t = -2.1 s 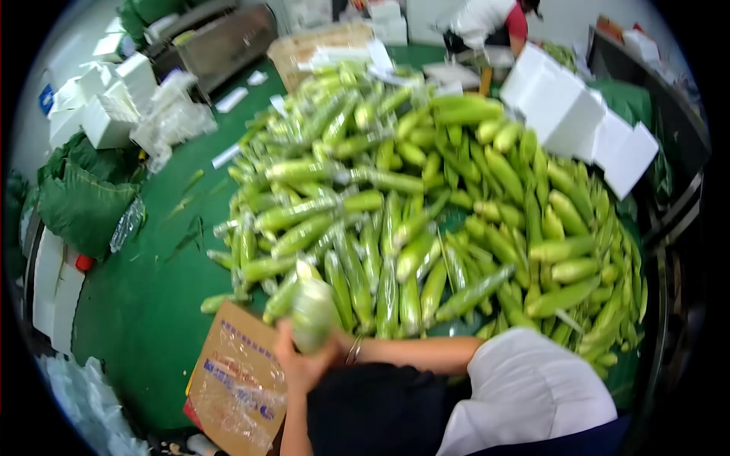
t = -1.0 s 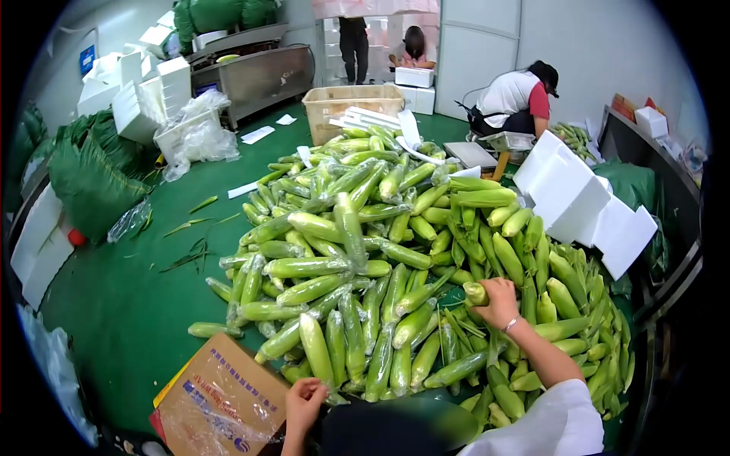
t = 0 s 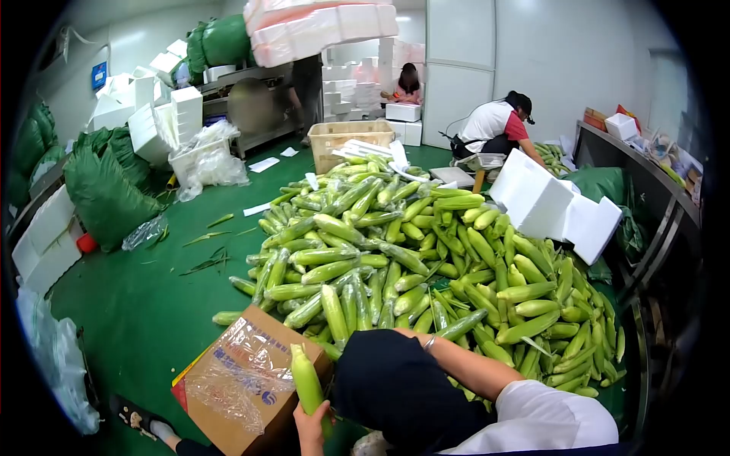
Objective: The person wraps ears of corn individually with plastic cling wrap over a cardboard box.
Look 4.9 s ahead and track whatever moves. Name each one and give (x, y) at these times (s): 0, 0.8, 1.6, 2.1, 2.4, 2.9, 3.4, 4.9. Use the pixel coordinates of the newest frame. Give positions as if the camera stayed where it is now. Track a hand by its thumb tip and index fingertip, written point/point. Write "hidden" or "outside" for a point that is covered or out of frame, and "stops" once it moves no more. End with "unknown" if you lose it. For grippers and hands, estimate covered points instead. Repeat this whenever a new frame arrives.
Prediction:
ear of corn: (308, 385) (308, 390) (322, 299) (232, 386) (277, 416) (265, 401) (274, 397) (367, 450)
left hand: (328, 404)/(320, 401) (331, 388)/(326, 389) (308, 380)/(283, 376) (262, 422)/(250, 434) (207, 446)/(214, 453) (247, 439)/(252, 452) (265, 404)/(242, 391) (343, 432)/(355, 437)
right hand: (375, 343)/(361, 342) (419, 189)/(420, 187) (306, 316)/(309, 313) (241, 388)/(229, 370) (272, 395)/(249, 386) (268, 394)/(248, 382) (268, 380)/(254, 360) (279, 410)/(253, 397)

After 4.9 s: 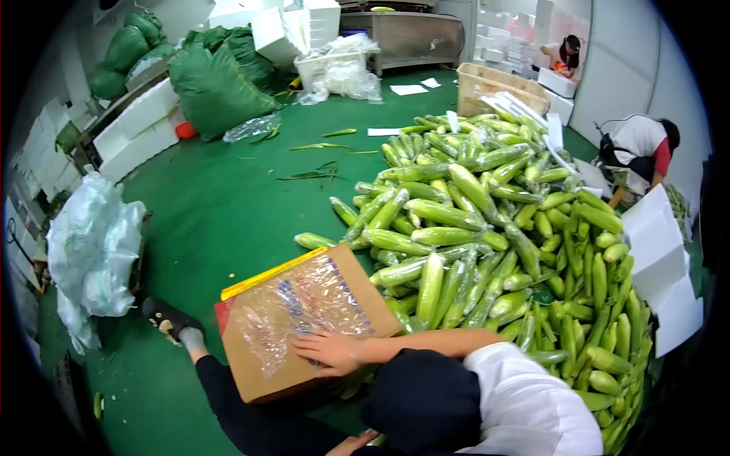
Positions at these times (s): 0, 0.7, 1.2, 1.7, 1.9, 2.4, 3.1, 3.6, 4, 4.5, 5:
ear of corn: (376, 439) (394, 324) (425, 214) (457, 200) stops
ear of corn: hidden hidden hidden (559, 308) (562, 302) (293, 311) (302, 336) (211, 395) (386, 298) (517, 202) (582, 137)
left hand: (369, 428)/(376, 435) (432, 331)/(411, 311) (454, 220)/(452, 220) (351, 374)/(352, 374) (363, 360)/(364, 361) (322, 343)/(311, 330) (308, 346)/(321, 337) (212, 388)/(224, 384) (393, 357)/(373, 330) unknown
right hand: (319, 377)/(299, 352) (403, 329)/(390, 331) (539, 352)/(543, 345) (550, 323)/(561, 309) (555, 312)/(569, 288) (331, 358)/(314, 297) (353, 368)/(336, 357) (392, 360)/(392, 346) (389, 335)/(387, 303) (479, 346)/(483, 337) (582, 140)/(596, 143)

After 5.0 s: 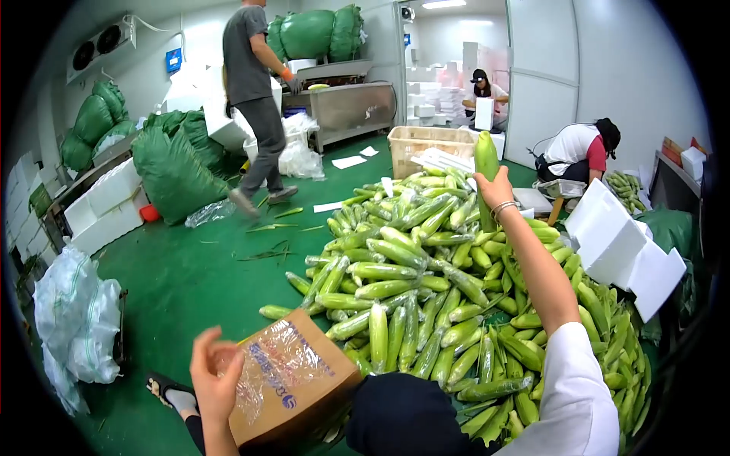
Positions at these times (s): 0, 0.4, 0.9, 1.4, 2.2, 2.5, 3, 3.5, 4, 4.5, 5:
ear of corn: (487, 173) (378, 333) (257, 378) (274, 372) (275, 382) (287, 386) (342, 359) (399, 325) (440, 275) stops
ear of corn: hidden hidden hidden hidden hidden hidden hidden hidden (516, 342) (239, 360) (269, 384)
clear cling wrap: (279, 363) (279, 363) (258, 365) (263, 358) (260, 361) (266, 361) (273, 373) (273, 373) (273, 373) (271, 371) (270, 361)
left hand: (241, 364)/(219, 336) (253, 425)/(233, 421) (244, 418)/(246, 426) (278, 399)/(253, 377) (271, 399)/(250, 383) (287, 393)/(268, 377) (305, 424)/(308, 428) (417, 323)/(414, 320) (386, 300)/(378, 289) (257, 401)/(241, 404) (270, 389)/(256, 375)
right hand: (473, 180)/(491, 177) (380, 353)/(382, 327) (272, 382)/(255, 362) (296, 381)/(288, 366) (264, 364)/(263, 352) (261, 388)/(260, 390) (345, 405)/(340, 403) (411, 346)/(402, 357) (507, 354)/(512, 335) (260, 368)/(248, 346) (278, 390)/(264, 374)

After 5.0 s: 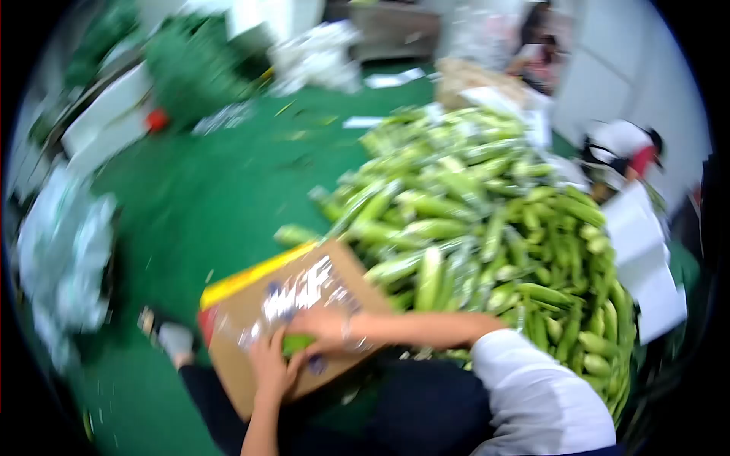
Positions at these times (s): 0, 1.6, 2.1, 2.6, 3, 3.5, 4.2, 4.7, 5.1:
ear of corn: (294, 343) hidden (316, 348) (350, 349) (381, 349) (473, 181) (486, 201) stops
ear of corn: hidden (554, 291) (554, 291) (554, 291) (554, 291) (548, 291) (279, 314) (298, 353) (320, 334)
clear cling wrap: (291, 306) hidden (281, 308) (302, 318) (313, 317) (313, 317) (292, 328) (281, 323) (304, 305)

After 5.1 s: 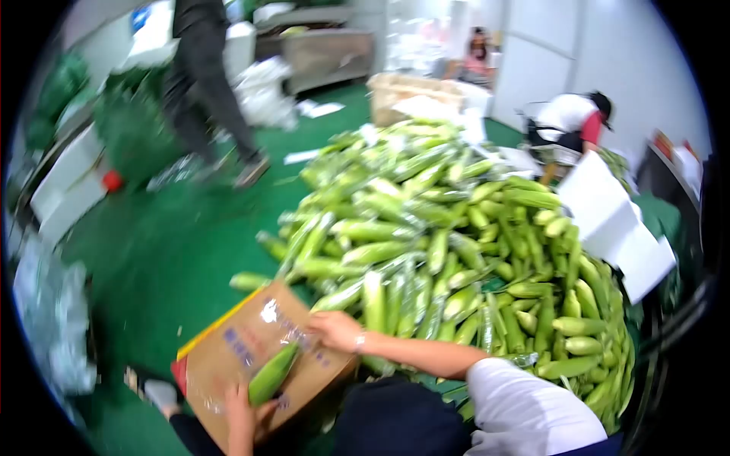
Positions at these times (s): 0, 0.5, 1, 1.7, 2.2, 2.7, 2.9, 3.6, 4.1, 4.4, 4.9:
ear of corn: (273, 373) (298, 418) (268, 388) outside (367, 447) (343, 409) (343, 392) (403, 334) (408, 207) (415, 267) (415, 267)
ear of corn: hidden hidden hidden hidden hidden hidden hidden (529, 305) (515, 316) (496, 332) (442, 326)
wrapped ear of corn: (504, 360) (504, 360) (504, 360) (504, 360) (504, 360) (504, 360) (504, 360) (504, 360) (504, 360) (504, 360) (460, 389)
clear cling wrap: (260, 348) (249, 372) (237, 366) (254, 378) (265, 354) (255, 366) stops
left hand: (276, 407)/(249, 383) (305, 434)/(273, 412) (275, 404)/(247, 391) (385, 453)/(390, 455) outside/(389, 452) (348, 448)/(330, 445) (351, 423)/(323, 417) (440, 337)/(421, 314) (407, 250)/(399, 241) (407, 360)/(404, 353) (415, 344)/(415, 339)
right hand: (317, 334)/(310, 329) (292, 401)/(292, 394) (243, 393)/(248, 392) (313, 405)/(296, 400) (403, 401)/(403, 398) (372, 350)/(366, 363) (377, 321)/(357, 334) (398, 337)/(379, 340) (512, 337)/(524, 329) (485, 340)/(489, 345) (446, 402)/(460, 384)

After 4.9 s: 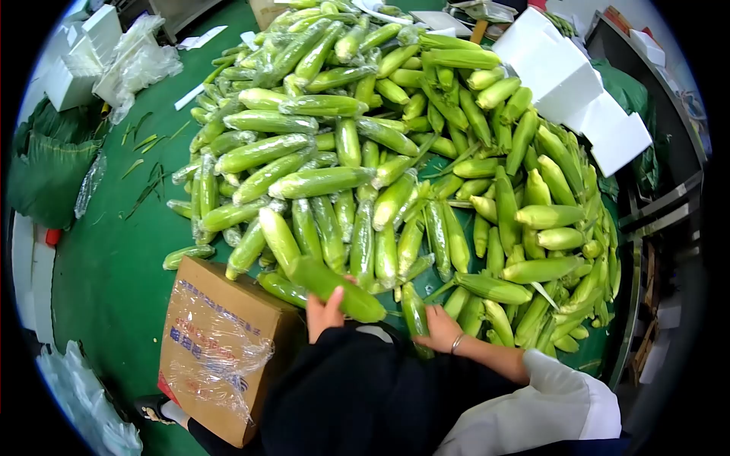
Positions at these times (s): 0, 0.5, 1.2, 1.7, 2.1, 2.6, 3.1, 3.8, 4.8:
ear of corn: (336, 290) (165, 351) (159, 422) (180, 436) (192, 454) (189, 418) (214, 430) (190, 416) (298, 198)
wrapped ear of corn: (416, 319) (418, 296) (170, 246) stops
clear cling wrap: (217, 348) (217, 348) (217, 348) (215, 336) (204, 356) (199, 356) (204, 367) (196, 365) (213, 334)
left hand: (337, 287)/(338, 277) (188, 337)/(192, 318) (177, 367)/(190, 356) (249, 419)/(262, 425) (208, 428)/(212, 420) (241, 397)/(210, 394) (262, 416)/(233, 402) (239, 391)/(228, 394) (290, 208)/(294, 202)
right hand: (406, 334)/(419, 306) (409, 305)/(427, 281) (221, 372)/(206, 397) (221, 397)/(199, 380) (246, 410)/(220, 398) (253, 371)/(233, 363) (227, 353)/(226, 349) (215, 387)/(204, 373) (420, 203)/(421, 196)

